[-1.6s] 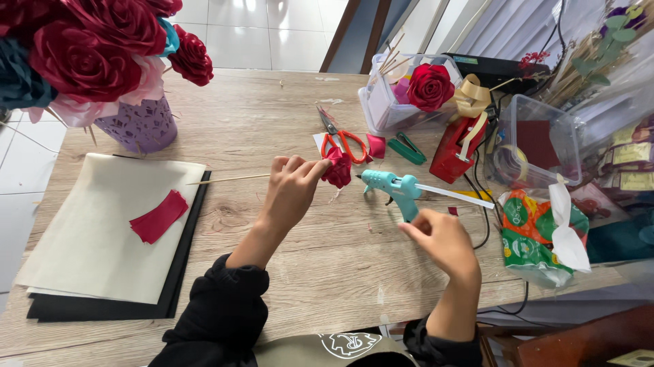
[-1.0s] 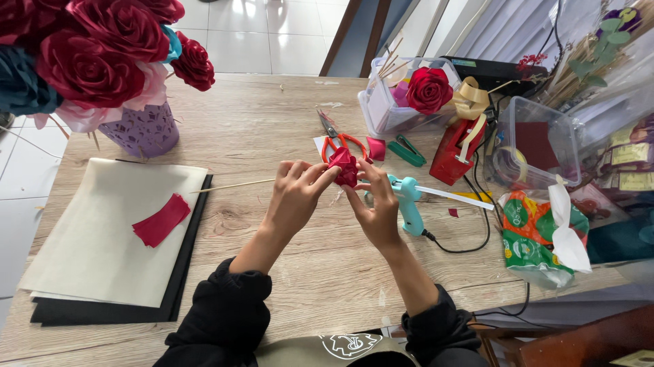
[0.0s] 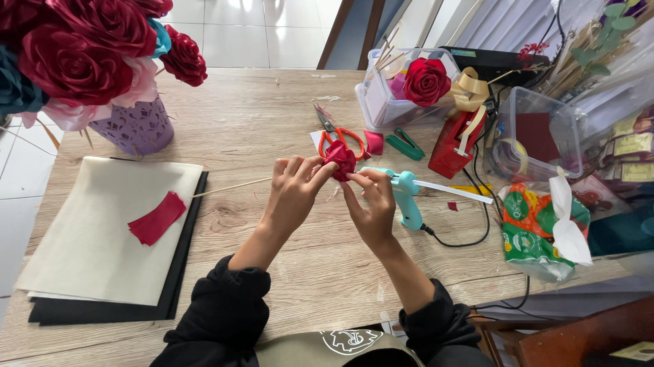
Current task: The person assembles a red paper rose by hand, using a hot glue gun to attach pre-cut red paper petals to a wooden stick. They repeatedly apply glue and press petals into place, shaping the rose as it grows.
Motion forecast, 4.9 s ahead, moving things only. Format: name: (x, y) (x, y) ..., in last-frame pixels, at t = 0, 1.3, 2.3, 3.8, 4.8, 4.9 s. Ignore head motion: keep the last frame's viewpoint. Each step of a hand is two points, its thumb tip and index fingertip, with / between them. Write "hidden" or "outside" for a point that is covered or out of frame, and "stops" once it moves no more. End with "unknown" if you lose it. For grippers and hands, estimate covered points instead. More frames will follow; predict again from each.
turquoise hot glue gun: (403, 190) (403, 190) (392, 187) (376, 197) (394, 192) (398, 196)
left hand: (317, 166)/(334, 165) (337, 181)/(338, 168) (323, 176)/(326, 166) stops
right hand: (342, 184)/(348, 175) (345, 185)/(344, 184) (378, 203)/(391, 200) (363, 205)/(366, 214) (385, 204)/(411, 189) (431, 200)/(435, 211)

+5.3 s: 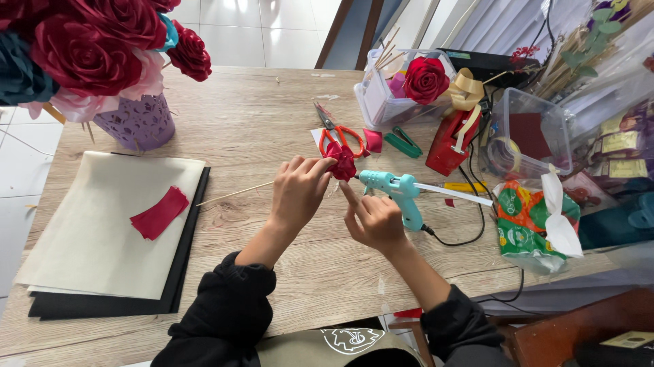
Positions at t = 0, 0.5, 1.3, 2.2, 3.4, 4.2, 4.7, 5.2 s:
red rose on a wooden stick: (340, 161) (343, 161) (346, 166) (357, 173) stops
left hand: (330, 174)/(333, 163) (332, 177)/(336, 166) (333, 177)/(335, 162) (344, 186)/(343, 178) (348, 191)/(342, 177) (345, 193)/(340, 183) stops
right hand: (355, 206)/(339, 185) (351, 201)/(339, 174) (349, 204)/(357, 184) (357, 190)/(354, 183) (357, 190)/(358, 183) (364, 196)/(353, 192) (360, 199)/(352, 193) (360, 200)/(351, 193)

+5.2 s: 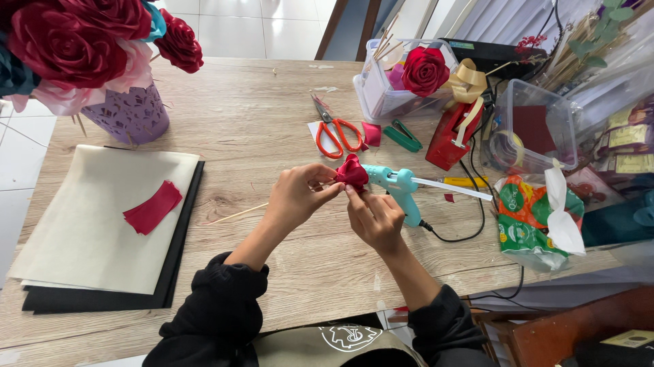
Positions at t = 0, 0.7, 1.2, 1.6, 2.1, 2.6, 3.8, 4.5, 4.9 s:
red rose on a wooden stick: (352, 172) (332, 166) (322, 160) (313, 156) (318, 157) stops
turquoise hot glue gun: (395, 186) (395, 186) (391, 184) (388, 176) (366, 183) (368, 182) (392, 178) stops
left hand: (340, 187)/(335, 177) (324, 175)/(316, 170) (314, 170)/(305, 166) (305, 167)/(299, 163) (311, 172)/(305, 167) stops
right hand: (355, 196)/(345, 189) (408, 205)/(421, 219) (381, 204)/(390, 193) (375, 180)/(366, 183) (356, 190)/(356, 200) (356, 190)/(359, 201) (373, 184)/(385, 188) (327, 205)/(319, 181) (330, 199)/(321, 173)

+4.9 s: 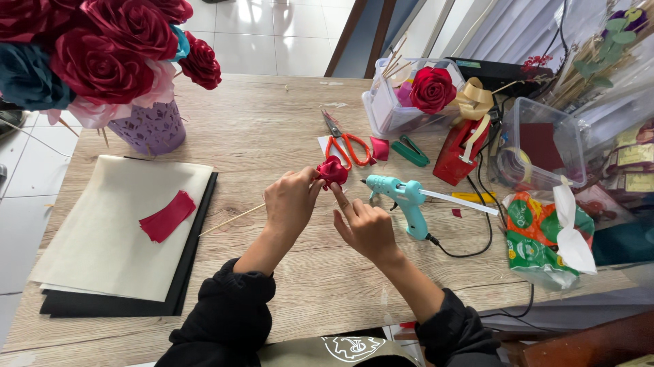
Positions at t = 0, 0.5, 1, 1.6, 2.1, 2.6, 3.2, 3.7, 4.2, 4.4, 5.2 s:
red rose on a wooden stick: (332, 172) (336, 173) (332, 174) (330, 175) (333, 174) (340, 174) (344, 179) (345, 180) (345, 178) (343, 176) (336, 170)
turquoise hot glue gun: (403, 196) (403, 196) (403, 196) (403, 196) (403, 196) (403, 196) (403, 196) (403, 196) (403, 196) (403, 196) (391, 189)
left hand: (319, 186)/(316, 180) (328, 186)/(319, 182) (327, 183)/(317, 180) (325, 184)/(316, 180) (327, 181)/(318, 178) (331, 179)/(329, 178) (332, 182)/(333, 178) (338, 192)/(336, 178) (335, 191)/(333, 178) (337, 190)/(330, 176) (327, 181)/(322, 172)
right hand: (338, 212)/(330, 187) (336, 212)/(333, 185) (335, 213)/(335, 184) (339, 212)/(349, 181) (343, 211)/(359, 179) (346, 211)/(354, 189) (345, 211)/(339, 193) (352, 209)/(341, 197) (355, 209)/(344, 195) (401, 209)/(399, 209) (386, 213)/(387, 206)

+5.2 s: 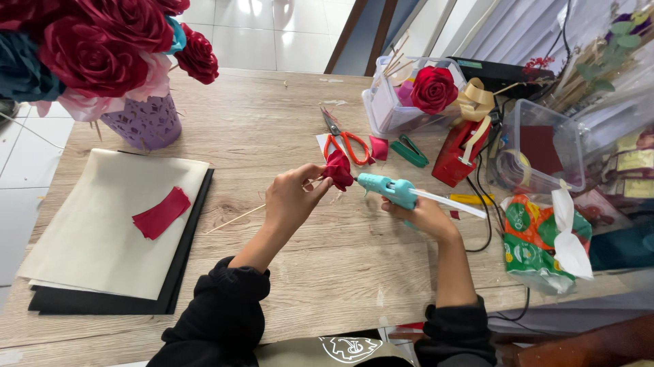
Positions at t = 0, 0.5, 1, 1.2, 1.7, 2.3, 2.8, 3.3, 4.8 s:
turquoise hot glue gun: (393, 191) (398, 199) (391, 198) (391, 199) (389, 199) (409, 191) (401, 188) (403, 189) (410, 195)
right hand: (388, 214)/(389, 207) (379, 207)/(378, 207) (378, 207)/(389, 216) (379, 206)/(389, 215) (378, 206)/(389, 216) (392, 197)/(391, 207) (383, 191)/(401, 205) (392, 205)/(406, 197) (350, 203)/(348, 194)

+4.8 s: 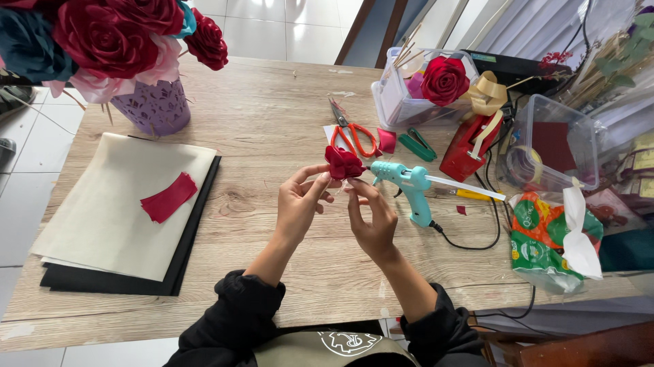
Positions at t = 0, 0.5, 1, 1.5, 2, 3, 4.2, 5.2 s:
red rose on a wooden stick: (343, 163) (335, 160) (344, 161) (333, 111) (340, 118) (321, 129) (312, 121) (318, 143)
left hand: (329, 174)/(330, 166) (324, 169)/(325, 167) (334, 175)/(334, 170) (324, 130)/(319, 115) (331, 135)/(330, 114) (308, 120)/(321, 103) (312, 136)/(309, 89) (324, 155)/(326, 122)
right hand: (351, 191)/(348, 182) (341, 201)/(340, 190) (350, 178)/(350, 179) (339, 129)/(358, 119) (327, 144)/(365, 90) (358, 142)/(349, 120) (394, 202)/(397, 205) (348, 141)/(348, 136)

